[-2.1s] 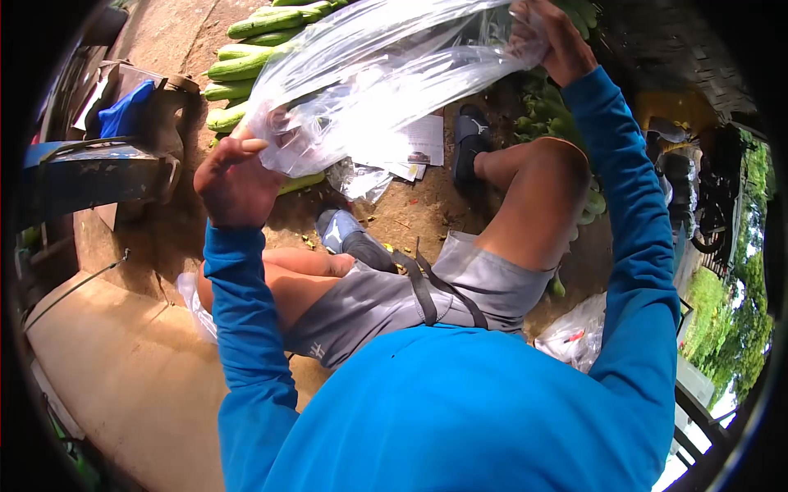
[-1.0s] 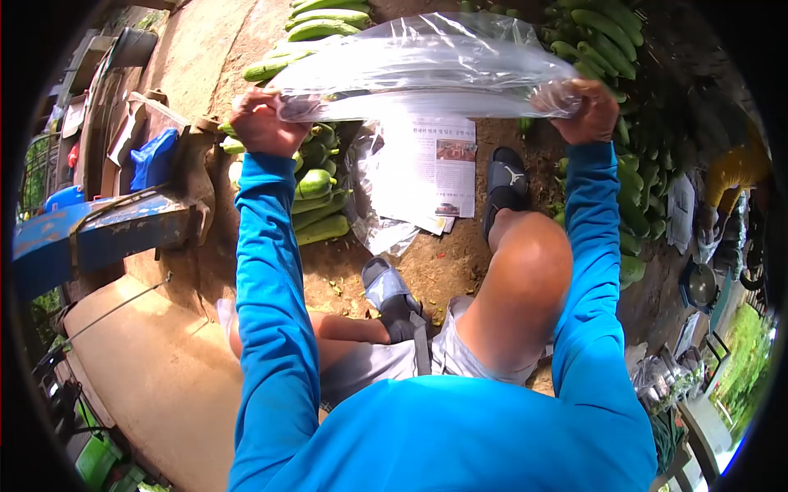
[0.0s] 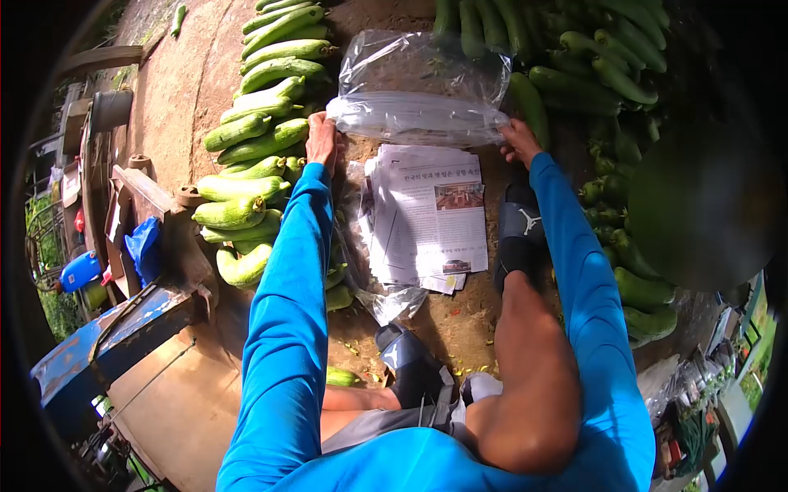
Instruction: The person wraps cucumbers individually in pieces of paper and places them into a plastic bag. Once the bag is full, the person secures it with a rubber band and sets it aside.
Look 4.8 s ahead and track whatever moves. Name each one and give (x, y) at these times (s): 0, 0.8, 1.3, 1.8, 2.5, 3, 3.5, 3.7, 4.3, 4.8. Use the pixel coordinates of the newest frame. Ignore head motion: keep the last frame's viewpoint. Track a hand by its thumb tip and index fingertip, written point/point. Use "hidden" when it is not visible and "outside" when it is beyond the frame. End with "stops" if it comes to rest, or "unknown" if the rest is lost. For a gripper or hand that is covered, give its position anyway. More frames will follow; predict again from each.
clear plastic bag: (419, 92) (415, 117) stops
green cucumber: (229, 212) (229, 212) (229, 212) (240, 202) (249, 199) (394, 251) (432, 261) (430, 264) (431, 236) (426, 220)
left hand: (330, 112)/(328, 113) (386, 248)/(367, 244) (315, 303)/(310, 293) (237, 240)/(217, 213) (233, 233)/(213, 198) (385, 278)/(368, 247) (426, 275)/(427, 244) (426, 272)/(426, 244) (429, 260)/(423, 222) (423, 244)/(416, 211)
right hand: (496, 119)/(495, 118) (452, 193)/(467, 176) (458, 221)/(459, 208) (429, 263)/(425, 229) (442, 273)/(434, 242) (450, 277)/(442, 268) (445, 289)/(441, 281) (445, 280)/(444, 272) (451, 227)/(453, 215) (440, 233)/(438, 196)

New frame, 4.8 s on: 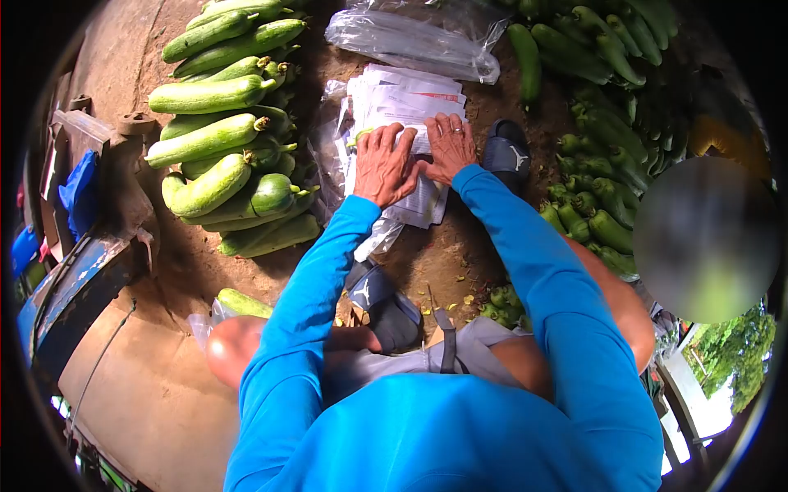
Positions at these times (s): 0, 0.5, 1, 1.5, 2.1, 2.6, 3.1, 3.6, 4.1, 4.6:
clear plastic bag: (419, 39) (419, 39) (419, 39) (417, 26) (421, 21) (432, 25) (430, 32) (428, 31) (432, 39) (432, 39)
green cucumber: (416, 141) (429, 141) (466, 136) (406, 100) (429, 98) (458, 64) (482, 89) (489, 72) (490, 83) (490, 83)
newspaper sheet with reddish photo: (416, 138) (433, 142) (463, 137) (405, 94) (430, 92) (459, 58) (483, 81) (489, 66) (491, 77) (491, 77)
left hand: (415, 164)/(416, 127) (417, 181)/(420, 135) (434, 162)/(435, 106) (408, 102)/(405, 103) (431, 95)/(429, 100) (450, 52)/(469, 65) (475, 73)/(487, 83) (469, 71)/(458, 74) (172, 119)/(168, 117) (199, 119)/(199, 70)
right hand: (426, 158)/(429, 119) (431, 150)/(438, 140) (468, 105)/(453, 147) (453, 58)/(456, 41) (459, 32)/(462, 29) (480, 65)/(492, 47) (482, 72)/(501, 73) (477, 77)/(505, 75) (494, 84)/(521, 78) (467, 173)/(459, 148)

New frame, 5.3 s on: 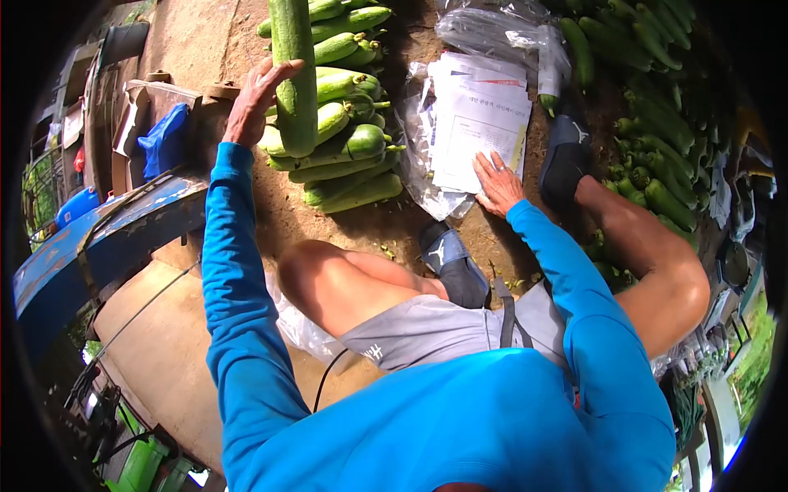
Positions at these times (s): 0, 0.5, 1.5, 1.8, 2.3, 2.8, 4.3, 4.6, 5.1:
green cucumber: (293, 71) (458, 145) (487, 185) (485, 178) (492, 154) (488, 125) (533, 50) (536, 45) (533, 58)
white printed paper sheet: (483, 138) (492, 150) (491, 149) (491, 154) (488, 138) (486, 127) (532, 49) (535, 42) (533, 55)
left hand: (294, 78)/(295, 60) (469, 151)/(451, 136) (474, 196)/(491, 170) (477, 176)/(478, 156) (481, 175)/(486, 142) (480, 138)/(475, 133) (535, 68)/(527, 67) (533, 66)/(525, 62) (337, 76)/(331, 66)
right hand: (479, 191)/(475, 157) (487, 193)/(489, 177) (489, 206)/(490, 197) (496, 189)/(499, 184) (505, 158)/(509, 142) (489, 142)/(507, 107) (538, 60)/(535, 43) (528, 56)/(531, 42) (486, 93)/(494, 67)

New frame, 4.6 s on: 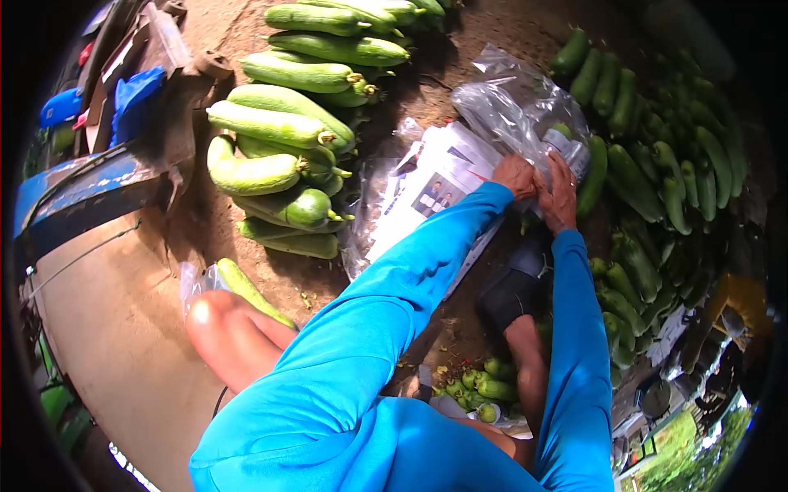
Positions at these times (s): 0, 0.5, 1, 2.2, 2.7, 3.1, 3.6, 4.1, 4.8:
clear plastic bag: (517, 111) (519, 128) stops
green cucumber: (550, 157) (541, 166) (531, 174) stops
green cucumber: (286, 223) (286, 223) (286, 223) (286, 223) (293, 198) (275, 236) (272, 302) (425, 268) (429, 251)
white printed paper sheet: (552, 153) (542, 165) (533, 177) stops
newspaper sheet with group photo: (433, 203) (433, 203) (433, 203) (433, 203) (433, 203) (433, 203) (444, 238) (443, 240) (444, 234)
left hand: (534, 177)/(528, 167) (292, 142)/(292, 125) (215, 141)/(223, 105) (231, 218)/(222, 208) (251, 207)/(243, 191) (236, 266)/(231, 232) (253, 349)/(236, 301) (391, 277)/(400, 273) (402, 238)/(388, 225)
right hand: (534, 171)/(547, 154) (464, 203)/(488, 180) (413, 280)/(430, 239) (424, 292)/(431, 259) (422, 289)/(428, 277) (422, 294)/(428, 279) (431, 297)/(433, 288) (435, 308)/(439, 302) (447, 284)/(450, 277)

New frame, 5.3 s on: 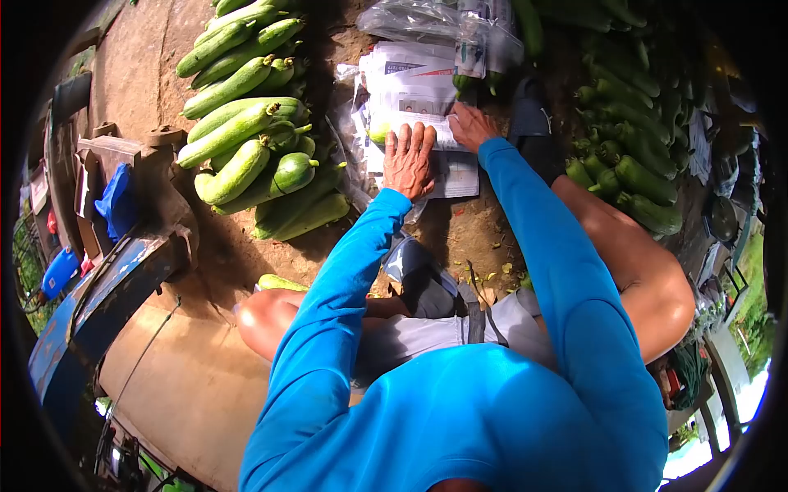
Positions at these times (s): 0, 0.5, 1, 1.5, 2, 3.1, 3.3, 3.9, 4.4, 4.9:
clear plastic bag: (433, 25) (433, 25) (433, 25) (433, 25) (422, 5) (420, 4) (418, 6) (438, 30) stops
green cucumber: (425, 133) (433, 116) (425, 140) (416, 104) (440, 63) (453, 41) (447, 51) stops
green cucumber: (214, 48) (214, 48) (214, 48) (214, 48) (214, 48) (214, 48) (214, 48) (216, 46) (248, 57) (322, 159)
newspaper sheet with group photo: (422, 125) (433, 112) (423, 138) (417, 103) (440, 61) (453, 37) (447, 46) stops
left hand: (431, 169)/(432, 128) (431, 128)/(426, 100) (407, 141)/(420, 136) (412, 109)/(414, 97) (442, 54)/(443, 52) (435, 58)/(429, 51) (384, 132)/(388, 119) (277, 221)/(283, 212) (266, 160)/(299, 143) (305, 184)/(320, 167)
right hand: (452, 119)/(454, 110) (443, 138)/(445, 101) (418, 145)/(423, 142) (438, 66)/(454, 46) (442, 14)/(446, 2) (452, 47)/(441, 19) (441, 44)/(435, 16) (230, 52)/(231, 22) (261, 58)/(292, 49) (374, 251)/(380, 205)

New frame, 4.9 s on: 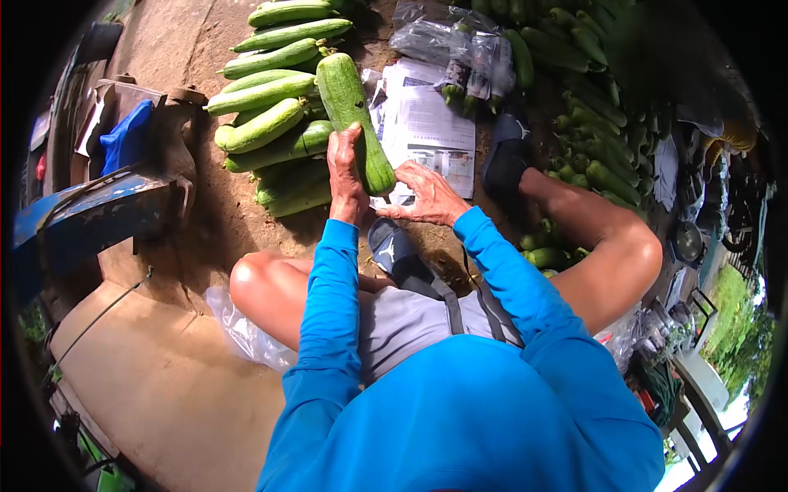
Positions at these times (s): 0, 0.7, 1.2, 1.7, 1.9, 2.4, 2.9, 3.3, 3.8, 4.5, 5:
green cucumber: (355, 123) (355, 153) (378, 152) (423, 155) (426, 165) (436, 175) (431, 166) (434, 160) (441, 155) (457, 157) (480, 128)
newspaper sheet with dense text: (433, 141) (433, 141) (432, 140) (433, 131) (432, 137) (435, 141) (433, 133) (437, 134) (436, 131) (469, 165) (475, 131)
left hand: (347, 128)/(358, 123) (359, 157)/(363, 160) (384, 153)/(378, 164) (423, 165)/(404, 149) (428, 174)/(415, 153) (432, 184)/(427, 160) (427, 166)/(429, 146) (435, 178)/(442, 143) (440, 158)/(437, 140) (437, 180)/(444, 129) (454, 160)/(456, 103)
right hand: (386, 207)/(395, 172) (422, 200)/(424, 160) (434, 188)/(431, 166) (438, 192)/(439, 182) (441, 206)/(440, 196) (444, 204)/(445, 196) (444, 170)/(446, 166) (450, 150)/(457, 148) (450, 163)/(453, 132) (451, 138)/(441, 160) (503, 119)/(502, 128)

